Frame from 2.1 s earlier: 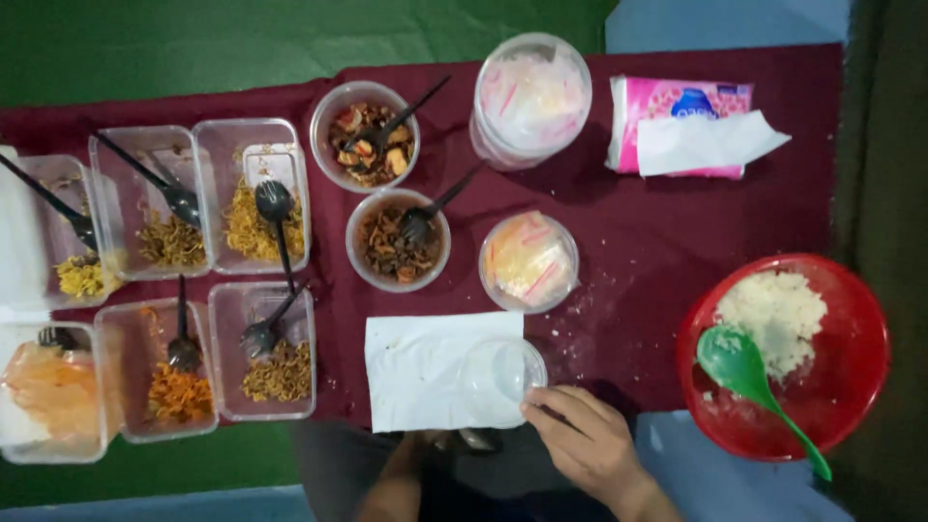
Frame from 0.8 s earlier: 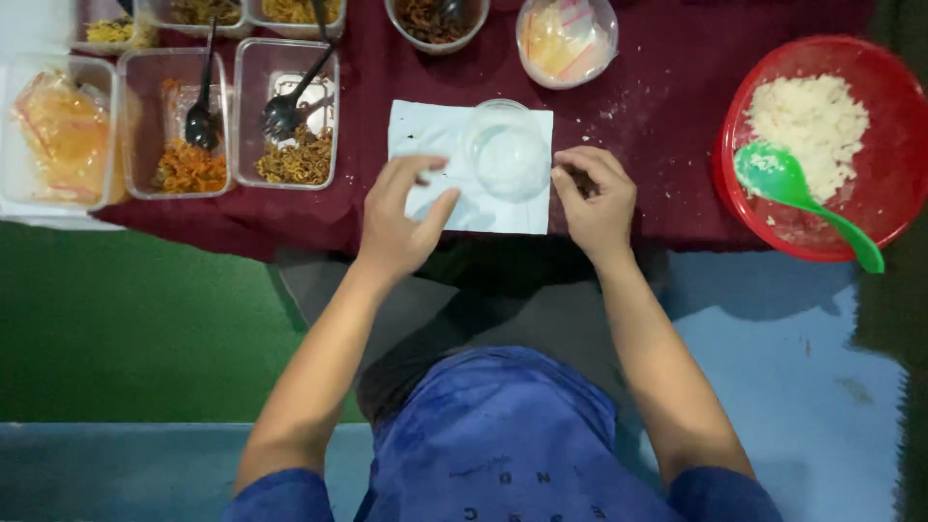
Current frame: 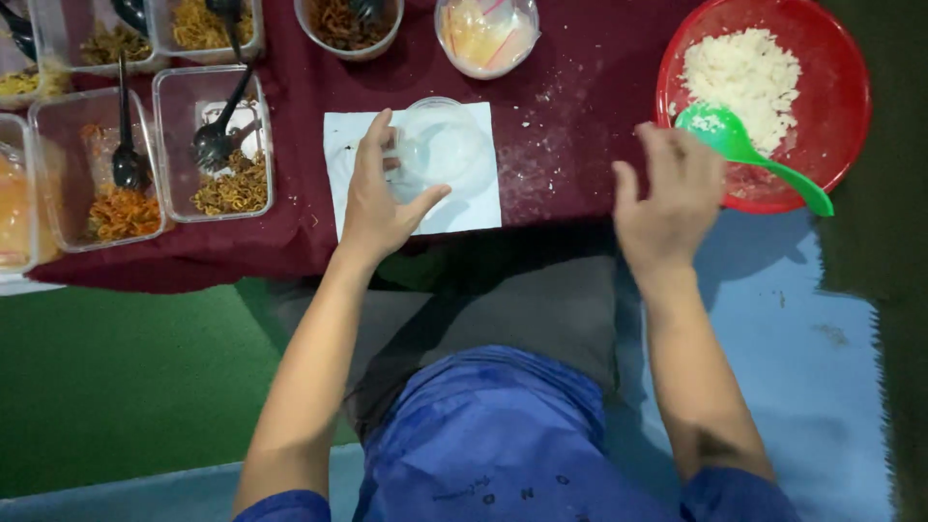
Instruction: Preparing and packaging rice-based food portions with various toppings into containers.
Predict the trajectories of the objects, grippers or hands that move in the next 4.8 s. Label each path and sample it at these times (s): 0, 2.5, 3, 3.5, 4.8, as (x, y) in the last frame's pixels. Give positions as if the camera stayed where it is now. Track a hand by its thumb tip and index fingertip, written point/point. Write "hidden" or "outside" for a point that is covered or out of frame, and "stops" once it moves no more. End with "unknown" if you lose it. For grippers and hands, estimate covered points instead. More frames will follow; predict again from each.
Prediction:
green plastic rice spoon: (740, 148) (615, 89) (599, 94) (585, 110) (505, 152)
right hand: (617, 154)/(639, 131) (630, 123)/(628, 95) (627, 153)/(626, 106) (608, 136)/(615, 141) (523, 200)/(529, 165)

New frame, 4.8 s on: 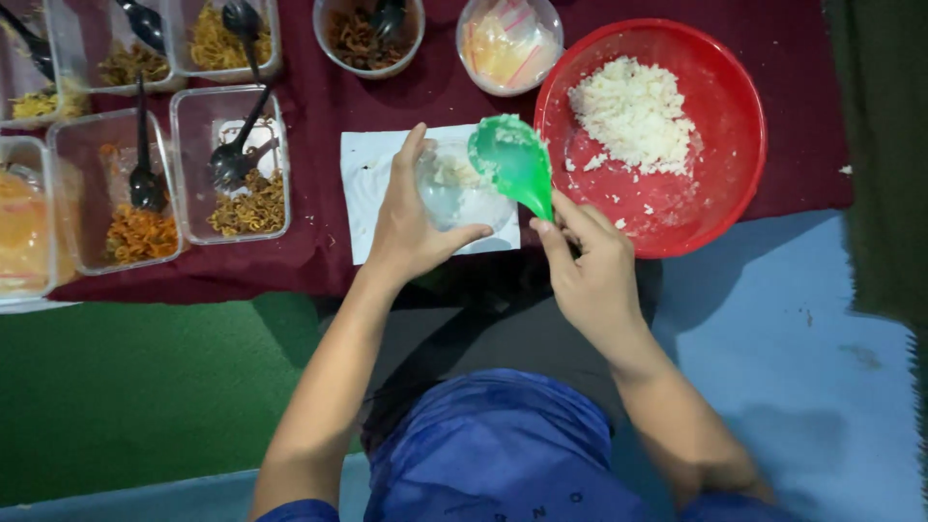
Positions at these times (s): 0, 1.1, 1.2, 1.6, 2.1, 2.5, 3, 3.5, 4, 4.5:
green plastic rice spoon: (519, 170) (619, 93) (617, 101) (629, 122) (472, 165) (470, 168) (659, 85) (630, 85) (626, 113) (504, 167)
right hand: (540, 222)/(546, 187) (643, 151)/(638, 118) (638, 164)/(632, 156) (658, 156)/(665, 180) (521, 198)/(501, 174) (515, 204)/(496, 176) (667, 152)/(680, 109) (639, 156)/(645, 117) (645, 151)/(638, 141) (540, 202)/(527, 172)

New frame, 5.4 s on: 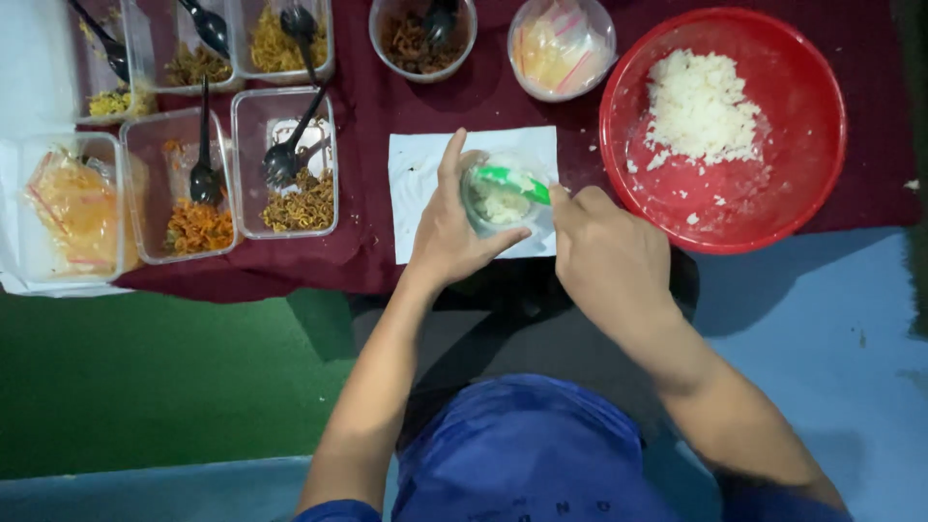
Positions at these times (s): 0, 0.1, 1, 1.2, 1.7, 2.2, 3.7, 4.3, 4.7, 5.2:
green plastic rice spoon: (516, 184) (514, 183) (528, 203) (526, 191) (523, 196) (520, 192) (711, 120) (681, 141) (669, 139) (542, 167)
right hand: (566, 212)/(550, 194) (565, 208)/(549, 191) (566, 223)/(556, 222) (568, 211)/(562, 208) (572, 213)/(561, 211) (562, 204)/(558, 212) (727, 182)/(734, 151) (711, 182)/(705, 166) (726, 181)/(717, 157) (587, 211)/(576, 197)

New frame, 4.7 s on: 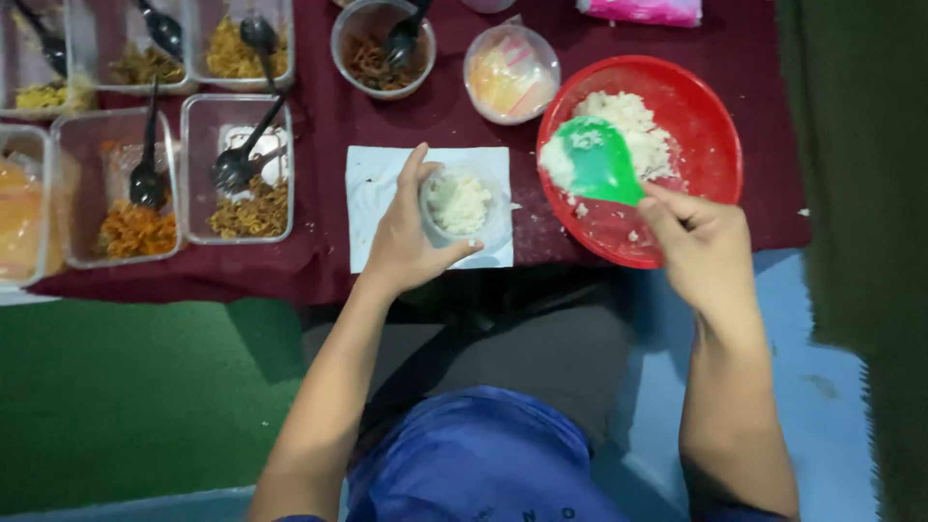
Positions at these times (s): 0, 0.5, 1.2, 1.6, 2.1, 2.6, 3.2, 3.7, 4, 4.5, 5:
green plastic rice spoon: (602, 164) (489, 184) (484, 192) (486, 202) (639, 154) (629, 160) (632, 166) (473, 192) (502, 183) (519, 203) (491, 204)
left hand: (479, 246)/(420, 146) (470, 237)/(419, 150) (398, 187)/(412, 177) (390, 181)/(415, 186) (451, 209)/(432, 171) (456, 210)/(442, 179) (478, 252)/(425, 154) (476, 248)/(419, 152) (473, 250)/(422, 158) (464, 263)/(447, 149) (473, 260)/(445, 152)
right hand: (650, 202)/(642, 181) (530, 225)/(520, 212) (524, 227)/(511, 210) (525, 233)/(515, 218) (667, 202)/(664, 187) (662, 215)/(649, 185) (665, 200)/(663, 180) (527, 225)/(509, 214) (539, 226)/(533, 198) (550, 231)/(551, 219) (533, 210)/(544, 228)

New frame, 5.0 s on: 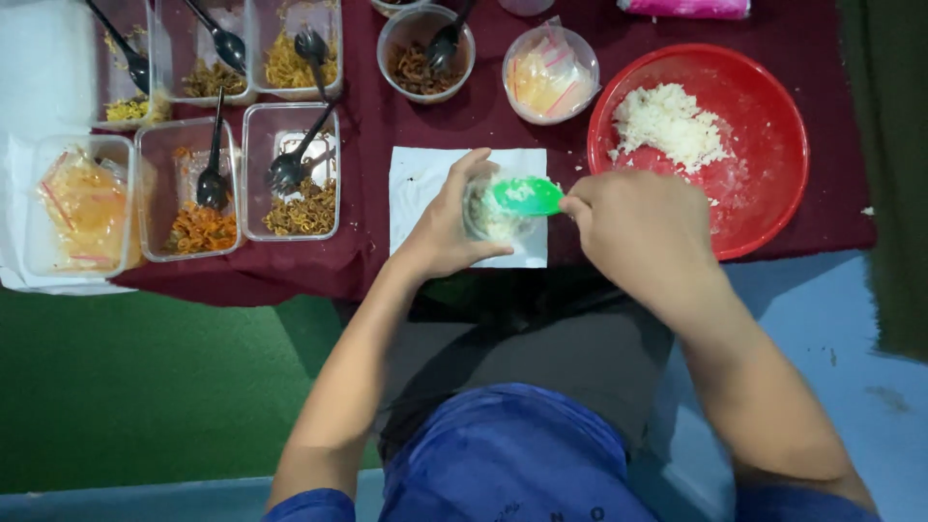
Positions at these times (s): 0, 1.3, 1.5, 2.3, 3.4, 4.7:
green plastic rice spoon: (531, 197) (525, 224) (524, 212) (516, 227) (514, 222) (527, 205)
left hand: (511, 254)/(487, 146) (486, 272)/(431, 194) (506, 266)/(459, 186) (517, 255)/(487, 170) (511, 255)/(488, 169) (512, 257)/(493, 165)
right hand: (573, 204)/(584, 221) (569, 256)/(567, 234) (568, 233)/(568, 223) (562, 245)/(552, 244) (560, 239)/(553, 239) (573, 228)/(564, 227)

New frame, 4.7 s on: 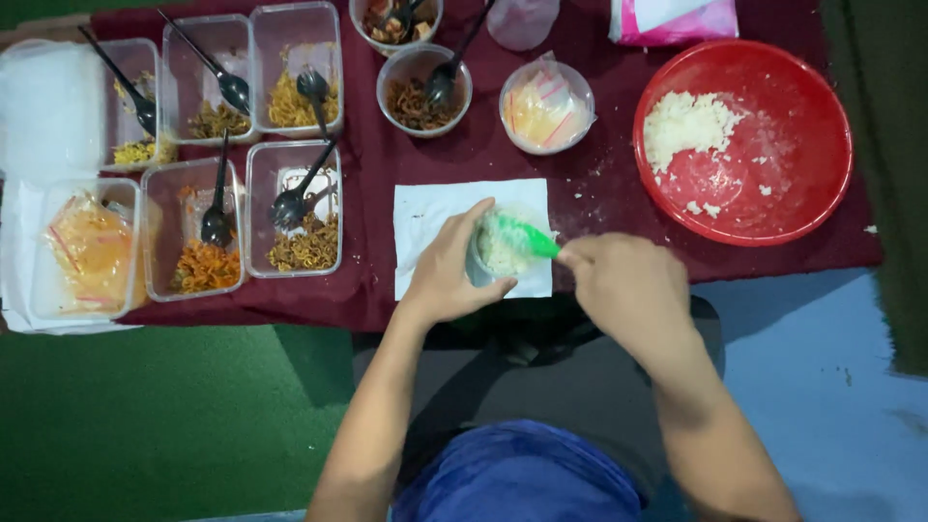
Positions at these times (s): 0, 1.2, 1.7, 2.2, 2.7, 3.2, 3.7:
green plastic rice spoon: (525, 236) (518, 255) (518, 248) (521, 241) (512, 252) (515, 259) (514, 246)
right hand: (571, 258)/(563, 256) (562, 267)/(552, 274) (561, 268)/(551, 273) (563, 263)/(552, 261) (554, 265)/(544, 265) (559, 276)/(547, 277) (554, 259)/(551, 274)

